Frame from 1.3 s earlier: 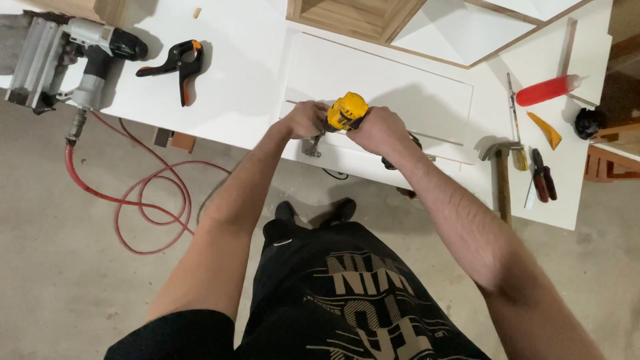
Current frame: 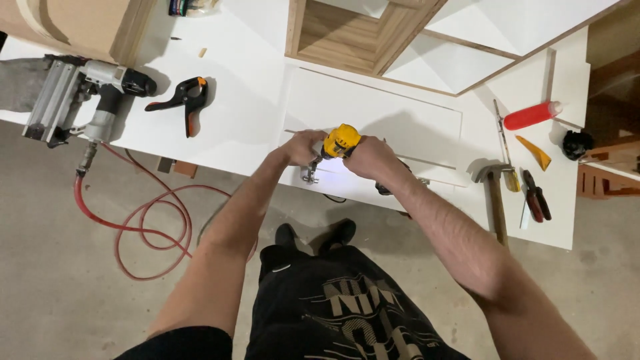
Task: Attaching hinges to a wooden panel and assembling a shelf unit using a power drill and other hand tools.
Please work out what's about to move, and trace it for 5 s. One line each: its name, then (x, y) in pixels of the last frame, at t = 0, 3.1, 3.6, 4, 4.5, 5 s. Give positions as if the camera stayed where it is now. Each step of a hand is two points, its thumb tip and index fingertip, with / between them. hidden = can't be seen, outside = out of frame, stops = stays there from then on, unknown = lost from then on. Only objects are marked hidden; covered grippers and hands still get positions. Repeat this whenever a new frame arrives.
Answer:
yellow cordless drill: (341, 143) hidden hidden hidden (387, 250) (322, 145)
small metal screw: hidden (483, 131) (460, 169) (430, 219) (318, 238) hidden
left hand: (318, 158)/(331, 142) (486, 133)/(482, 131) (501, 191)/(498, 186) (429, 220)/(427, 216) (318, 239)/(319, 236) (298, 157)/(306, 157)

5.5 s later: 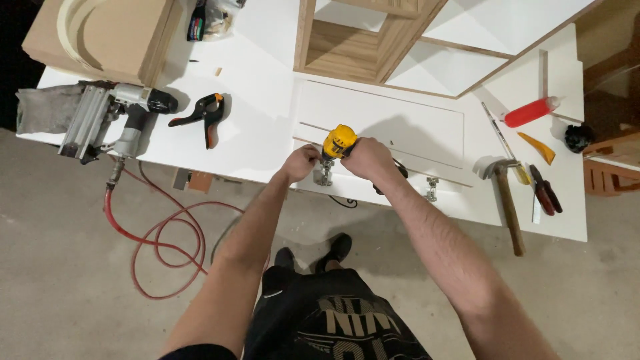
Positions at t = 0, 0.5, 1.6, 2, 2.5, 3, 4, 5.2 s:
yellow cordless drill: (339, 143) (337, 145) (342, 143) (337, 139) (342, 141) (358, 144) (414, 221) (394, 228)
left hand: (317, 159)/(322, 160) (315, 160)/(320, 160) (340, 159)/(349, 133) (338, 159)/(346, 132) (344, 159)/(349, 133) (362, 165)/(365, 136) (351, 160)/(350, 156) (349, 171)/(341, 174)
right hand: (344, 160)/(355, 156) (343, 160)/(354, 157) (347, 158)/(353, 158) (346, 157)/(351, 159) (346, 158)/(353, 158) (359, 163)/(370, 164) (391, 222)/(397, 227) (402, 218)/(393, 211)

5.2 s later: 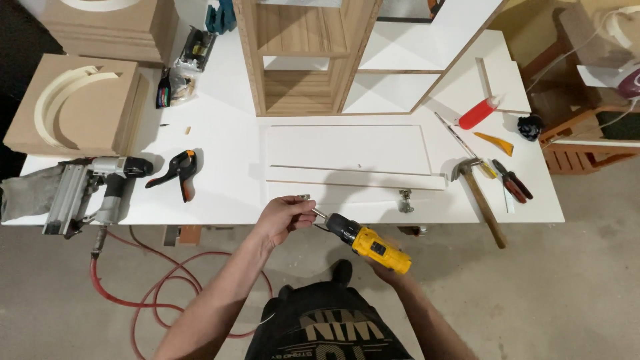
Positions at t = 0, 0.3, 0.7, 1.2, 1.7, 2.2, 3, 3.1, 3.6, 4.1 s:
yellow cordless drill: (374, 247) (368, 220) (358, 198) (348, 185) (323, 181) (320, 180) (321, 183) (323, 182) (335, 190) (318, 185)
left hand: (316, 203)/(312, 206) (316, 205)/(317, 205) (339, 206)/(342, 182) (310, 197)/(316, 190) (305, 197)/(314, 196) (302, 202)/(313, 197) (302, 212)/(304, 207) (301, 213)/(304, 206) (298, 209)/(304, 201) (296, 206)/(305, 196)
right hand: (380, 236)/(369, 232) (357, 234)/(365, 231) (345, 205)/(357, 211) (349, 200)/(362, 196) (328, 196)/(341, 189) (326, 196)/(338, 190) (328, 194)/(337, 189) (327, 195)/(337, 189) (335, 205)/(347, 202) (317, 201)/(330, 191)

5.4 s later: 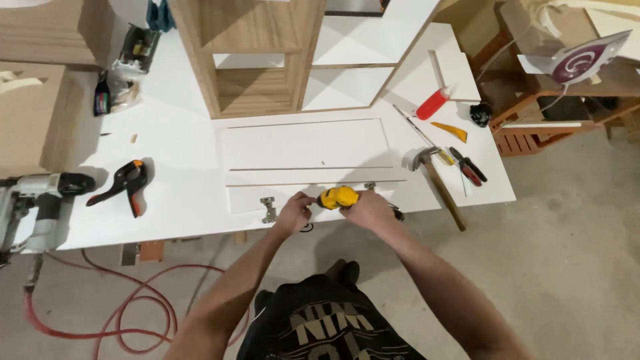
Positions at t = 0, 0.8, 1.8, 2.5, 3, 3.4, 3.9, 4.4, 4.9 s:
yellow cordless drill: (339, 198) (394, 166) (389, 170) (398, 166) (397, 168) (390, 168) stops
left hand: (308, 210)/(316, 201) (354, 196)/(357, 189) (355, 196)/(358, 187) (361, 196)/(363, 187) (363, 196)/(366, 187) (358, 194)/(361, 188) (359, 195)/(361, 190) stops
right hand: (341, 210)/(351, 205) (404, 177)/(407, 172) (397, 181)/(402, 177) (404, 178)/(410, 172) (405, 176)/(410, 175) (398, 177)/(404, 174) stops

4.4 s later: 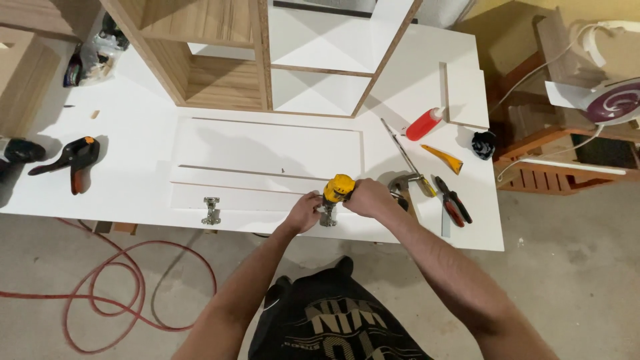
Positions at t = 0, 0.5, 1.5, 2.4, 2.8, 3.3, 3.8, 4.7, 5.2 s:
yellow cordless drill: (339, 189) (339, 188) (336, 190) (389, 266) (396, 280) (391, 281) (263, 193) (207, 177) (211, 178)
left hand: (317, 212)/(322, 206) (319, 213)/(320, 209) (320, 213)/(322, 208) (322, 214)/(324, 209) (232, 212)/(220, 194) (223, 213)/(214, 197) (214, 195)/(222, 184) (215, 196)/(223, 192) (210, 198)/(220, 193)
right hand: (341, 201)/(356, 197) (342, 201)/(357, 198) (344, 202)/(353, 200) (372, 269)/(377, 267) (376, 281)/(381, 286) (372, 288)/(377, 281) (259, 212)/(272, 207) (219, 191)/(231, 179) (225, 189)/(235, 184)

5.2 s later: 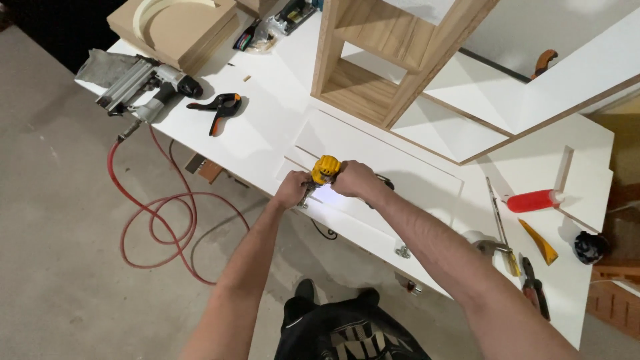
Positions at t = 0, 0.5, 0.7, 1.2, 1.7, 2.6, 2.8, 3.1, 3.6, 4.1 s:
yellow cordless drill: (325, 171) (318, 177) (330, 182) (318, 170) (314, 167) (355, 246) (419, 319) outside outside (584, 335)
small metal screw: (378, 187) (378, 187) (378, 187) (378, 187) (378, 187) (378, 187) (378, 187) (376, 190) (465, 214) (493, 210)
left hand: (304, 186)/(313, 185) (303, 192)/(311, 187) (304, 190)/(315, 188) (307, 191)/(313, 182) (302, 185)/(309, 179) (304, 187)/(311, 181) (329, 184)/(330, 185) (375, 190)/(366, 186) (458, 216)/(453, 214) (485, 209)/(477, 210)
right hand: (334, 185)/(340, 184) (331, 186)/(338, 188) (334, 192)/(346, 194) (323, 185)/(336, 180) (319, 182)/(330, 174) (352, 255)/(353, 234) (411, 332)/(427, 310) outside outside (571, 322)/(567, 324)

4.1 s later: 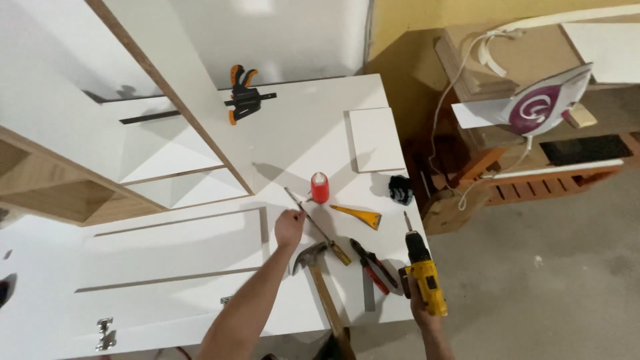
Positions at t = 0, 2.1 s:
yellow cordless drill: (425, 279) (411, 250)
narrow white wooden strip: (185, 290) (371, 191)
right hand: (410, 274)/(415, 274) (336, 245)/(366, 239)

